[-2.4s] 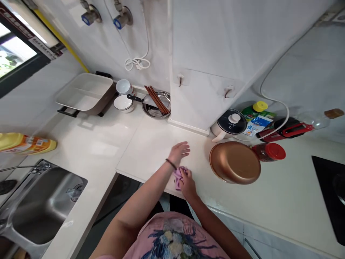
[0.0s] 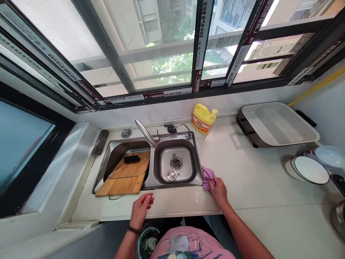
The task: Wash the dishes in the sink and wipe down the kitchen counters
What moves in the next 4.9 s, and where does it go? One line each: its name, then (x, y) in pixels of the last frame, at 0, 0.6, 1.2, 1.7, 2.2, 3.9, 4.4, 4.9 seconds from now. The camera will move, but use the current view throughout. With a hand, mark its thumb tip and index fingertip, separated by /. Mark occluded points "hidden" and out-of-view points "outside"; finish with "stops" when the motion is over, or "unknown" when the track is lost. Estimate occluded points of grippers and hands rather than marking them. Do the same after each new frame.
purple cloth: (208, 177) (212, 186) (216, 182) stops
silver mesh dishcloth: (176, 162) (175, 161) (174, 161) (176, 162) (179, 162) (175, 171) (175, 162) (178, 163)
left hand: (153, 194)/(153, 195) (174, 158)/(172, 159) (163, 157)/(164, 156) (162, 159)/(162, 157) (163, 135)/(163, 132) unknown
right hand: (211, 181)/(210, 176) (216, 191)/(219, 186) (197, 163)/(200, 159) unknown

